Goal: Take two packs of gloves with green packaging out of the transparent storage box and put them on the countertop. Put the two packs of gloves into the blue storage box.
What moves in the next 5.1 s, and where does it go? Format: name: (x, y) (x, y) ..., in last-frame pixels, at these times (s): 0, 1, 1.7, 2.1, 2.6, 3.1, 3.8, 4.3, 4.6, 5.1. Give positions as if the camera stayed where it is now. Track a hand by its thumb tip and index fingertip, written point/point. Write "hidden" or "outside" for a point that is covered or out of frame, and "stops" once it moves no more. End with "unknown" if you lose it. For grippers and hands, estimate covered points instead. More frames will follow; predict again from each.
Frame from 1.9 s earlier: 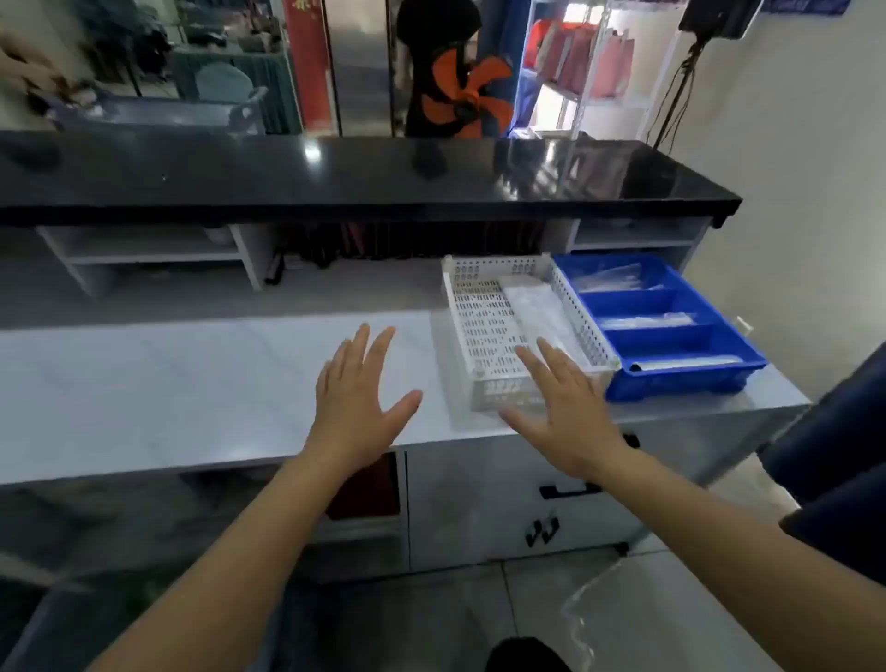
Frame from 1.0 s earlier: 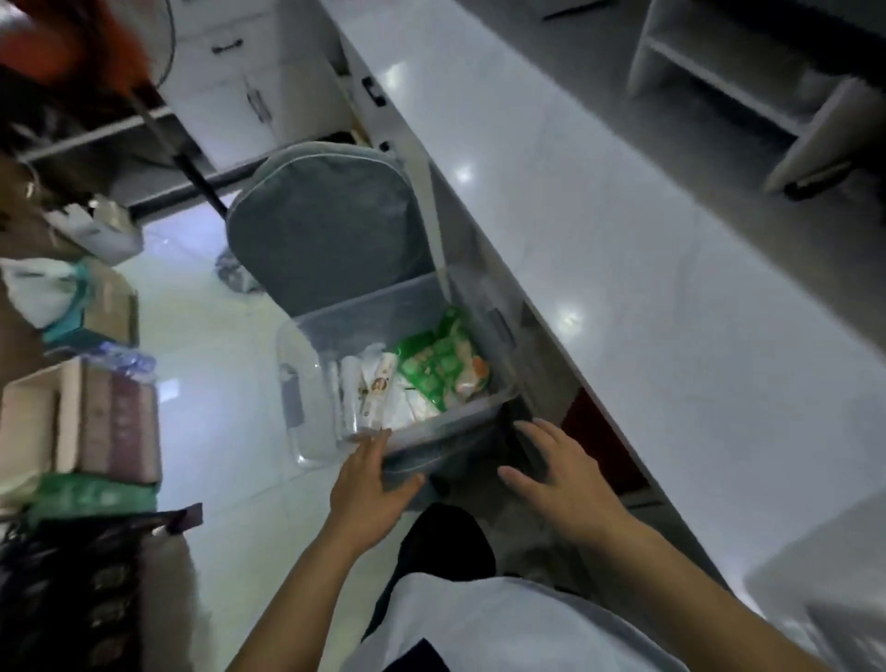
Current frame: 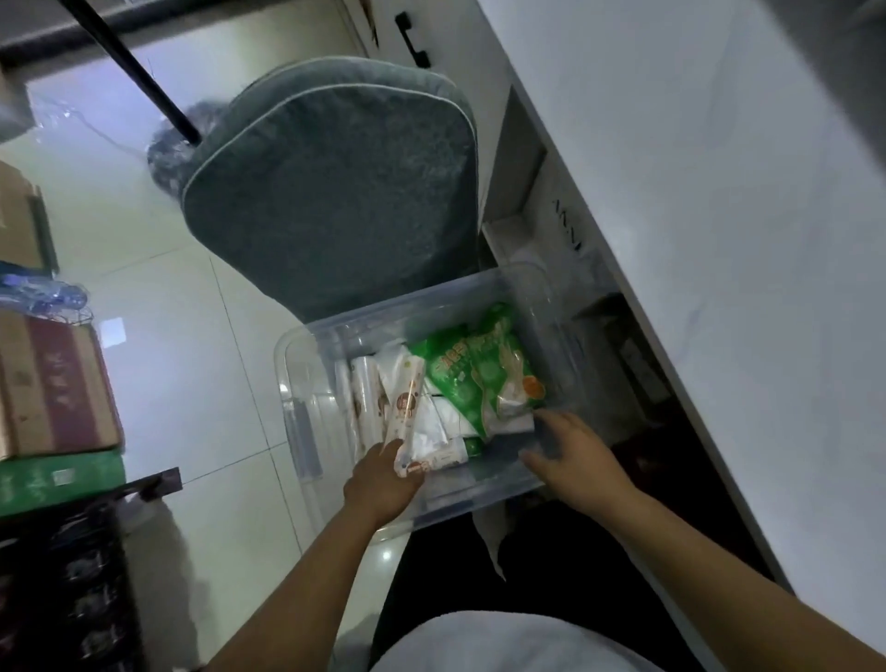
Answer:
green pack of disposable gloves: (480, 371) (473, 370) (451, 406) (387, 442) (397, 428) (384, 430) (398, 355) (801, 430) outside outside
green pack of disposable gloves: hidden hidden hidden (460, 373) (469, 380) (465, 379) (569, 376) outside outside outside
left hand: (428, 471)/(404, 443) (419, 478)/(413, 451) (423, 444)/(405, 391) (376, 471)/(350, 435) (392, 452)/(367, 420) (378, 455)/(351, 423) (353, 394)/(345, 324) (733, 445)/(787, 362) outside outside
right hand: (524, 458)/(533, 418) (510, 375)/(508, 373) (480, 433)/(484, 421) (474, 412)/(488, 396) (481, 373)/(482, 359) (487, 368)/(474, 368) (602, 406)/(597, 390) outside outside outside

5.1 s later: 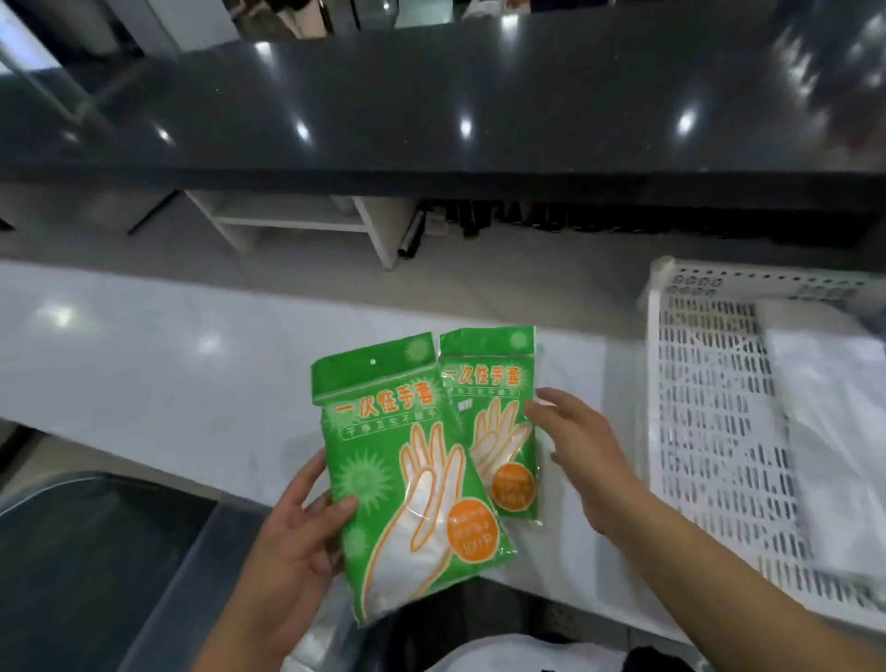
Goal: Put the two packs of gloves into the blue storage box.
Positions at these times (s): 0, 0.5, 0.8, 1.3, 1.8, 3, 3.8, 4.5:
green pack of disposable gloves: (408, 474) (489, 426) (498, 434) (512, 439) (596, 476) outside outside outside
green pack of disposable gloves: (493, 418) hidden hidden hidden hidden hidden outside hidden
left hand: (353, 512)/(343, 449) (440, 440)/(438, 397) (444, 434)/(443, 394) (440, 422)/(449, 403) (494, 451)/(525, 392) outside outside outside
right hand: (524, 401)/(528, 390) (531, 448)/(531, 412) (524, 455)/(519, 419) (515, 433)/(524, 417) (610, 496)/(614, 463) unknown

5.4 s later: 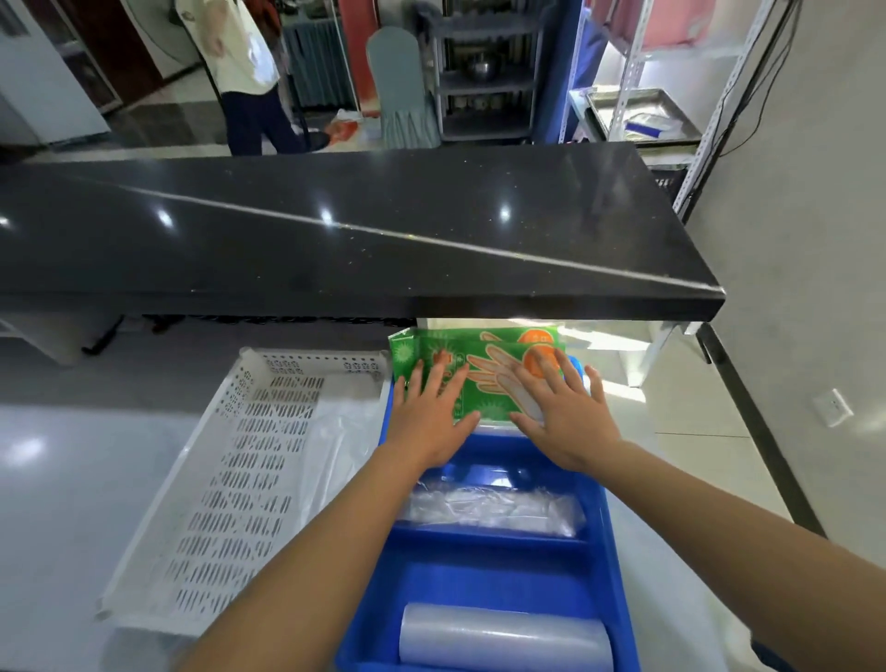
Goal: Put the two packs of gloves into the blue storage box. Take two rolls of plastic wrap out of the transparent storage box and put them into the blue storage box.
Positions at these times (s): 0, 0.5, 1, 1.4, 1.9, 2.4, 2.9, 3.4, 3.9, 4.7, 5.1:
left hand: (478, 409)/(464, 359) (480, 440)/(449, 383) outside/(285, 661) outside outside outside outside outside outside outside outside
right hand: (510, 408)/(514, 359) (548, 445)/(551, 379) (435, 616)/(419, 543) outside outside outside outside outside outside outside outside

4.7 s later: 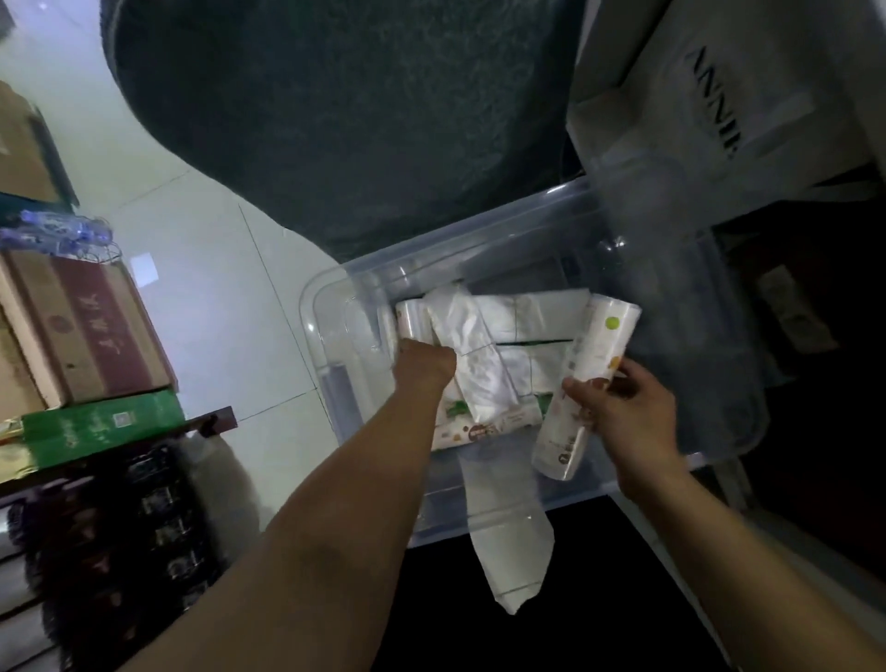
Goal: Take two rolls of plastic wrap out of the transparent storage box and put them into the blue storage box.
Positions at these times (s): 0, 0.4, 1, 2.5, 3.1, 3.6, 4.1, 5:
plastic wrap roll with printed label: (587, 388) (631, 393) (697, 442) hidden hidden hidden hidden hidden
plastic wrap roll with printed label: (415, 339) (432, 335) (474, 389) hidden hidden hidden hidden outside
left hand: (448, 351)/(413, 348) (448, 352)/(418, 344) (507, 390)/(466, 359) unknown
right hand: (564, 385)/(587, 362) (603, 393)/(631, 366) (656, 443)/(676, 387) unknown

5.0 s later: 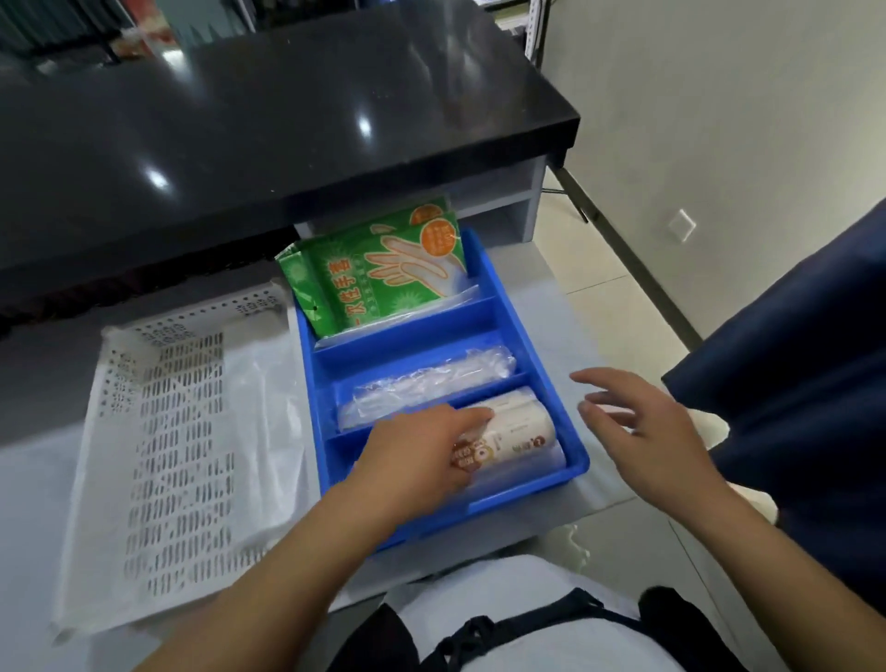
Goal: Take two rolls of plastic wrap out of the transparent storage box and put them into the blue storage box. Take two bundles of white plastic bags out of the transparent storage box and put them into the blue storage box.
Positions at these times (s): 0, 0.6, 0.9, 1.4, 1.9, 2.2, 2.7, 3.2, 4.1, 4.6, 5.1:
plastic wrap roll with printed label: (485, 443) (486, 435) (470, 439) (463, 442) (464, 440) (445, 452) (445, 452) hidden hidden hidden hidden
left hand: (477, 459)/(493, 399) (487, 453)/(501, 392) (451, 473)/(447, 416) (447, 474)/(423, 419) (446, 471)/(413, 408) (420, 527)/(337, 459) outside outside outside outside outside
right hand: (581, 405)/(568, 377) (548, 449)/(533, 398) (528, 444)/(507, 415) (519, 452)/(493, 415) (509, 444)/(481, 410) (437, 489)/(396, 425) outside outside outside outside outside

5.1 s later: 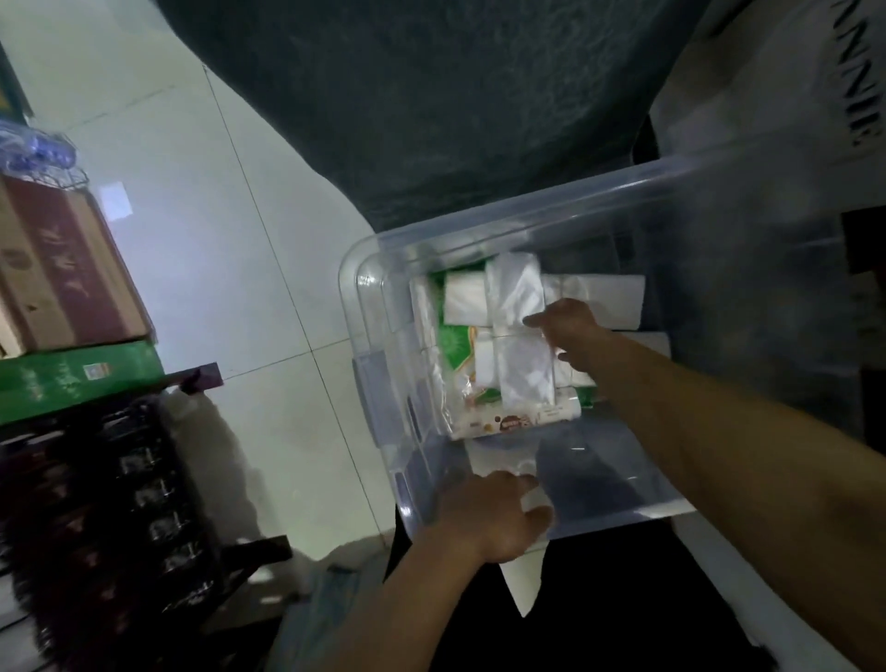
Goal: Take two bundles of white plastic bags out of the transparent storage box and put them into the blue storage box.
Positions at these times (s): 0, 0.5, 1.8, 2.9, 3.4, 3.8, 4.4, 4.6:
bundle of white plastic bags: (521, 330) (517, 339) (800, 421) hidden hidden hidden hidden hidden
bundle of white plastic bags: (431, 344) (431, 344) (450, 318) outside outside outside outside hidden
left hand: (551, 505)/(534, 476) (544, 488)/(541, 468) (463, 354)/(461, 346) unknown
right hand: (523, 324)/(541, 320) (533, 344)/(536, 327) (796, 428)/(842, 409) unknown

